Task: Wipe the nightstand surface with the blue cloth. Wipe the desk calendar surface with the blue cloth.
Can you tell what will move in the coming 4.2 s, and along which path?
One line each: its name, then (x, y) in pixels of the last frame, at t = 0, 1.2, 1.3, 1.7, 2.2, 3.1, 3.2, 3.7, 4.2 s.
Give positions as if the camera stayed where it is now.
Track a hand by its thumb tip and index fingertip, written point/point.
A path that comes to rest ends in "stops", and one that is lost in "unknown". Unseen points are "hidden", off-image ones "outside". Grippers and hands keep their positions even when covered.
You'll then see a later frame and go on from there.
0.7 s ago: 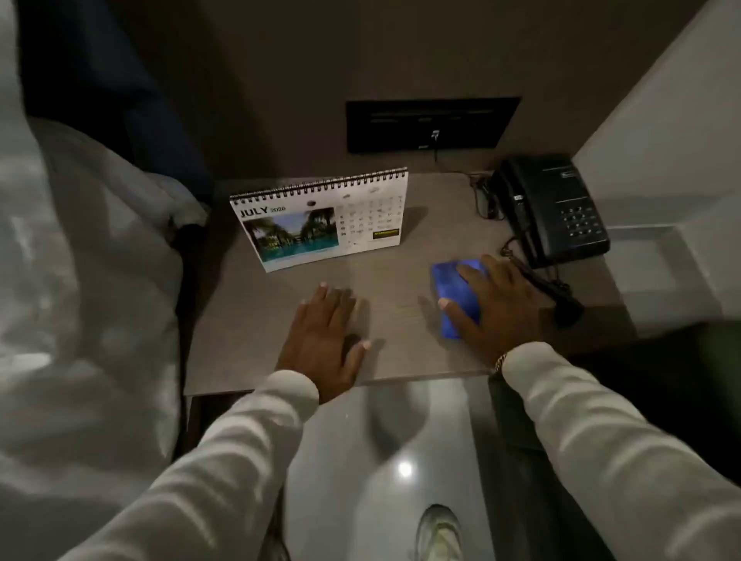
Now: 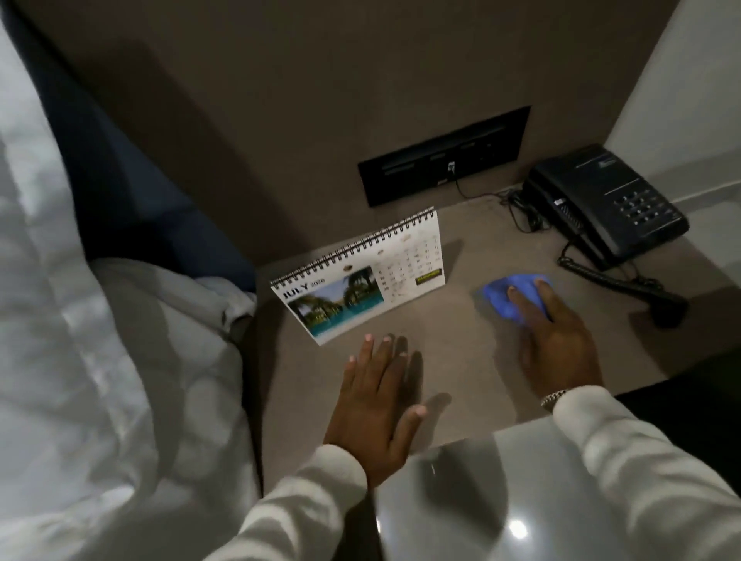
blue cloth: (518, 297) (364, 285) (365, 284) (380, 276) (369, 292) (395, 277) (399, 257) (412, 260) (401, 278)
left hand: (423, 403)/(404, 345) (330, 322)/(352, 232) stops
right hand: (533, 328)/(519, 295) (342, 312)/(350, 273) (338, 306)/(352, 268) (358, 297)/(376, 258) (345, 310)/(363, 276) (373, 292)/(393, 258) (378, 269)/(403, 235) (392, 273)/(419, 242) (385, 294)/(401, 258)

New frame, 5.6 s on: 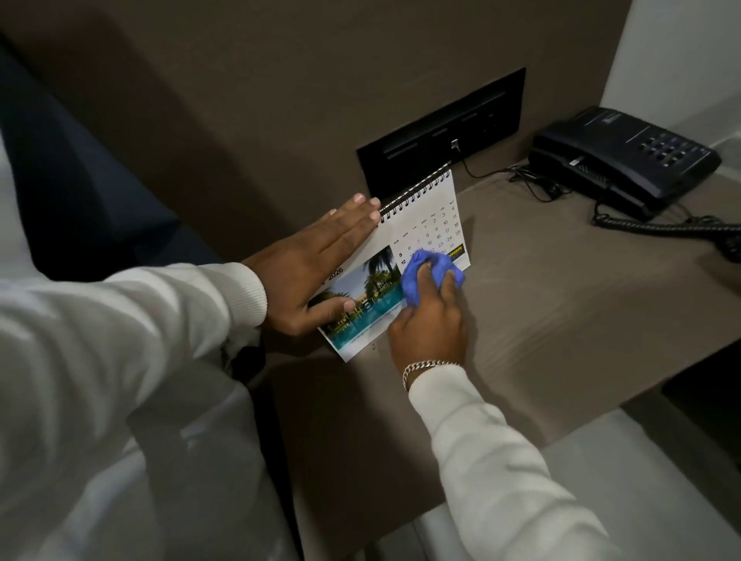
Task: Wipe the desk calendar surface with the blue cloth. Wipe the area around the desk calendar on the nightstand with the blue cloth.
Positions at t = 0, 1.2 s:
blue cloth: (431, 275) (638, 291)
left hand: (355, 301)/(374, 214) (377, 252)/(313, 211)
right hand: (407, 310)/(424, 264) (671, 328)/(613, 293)

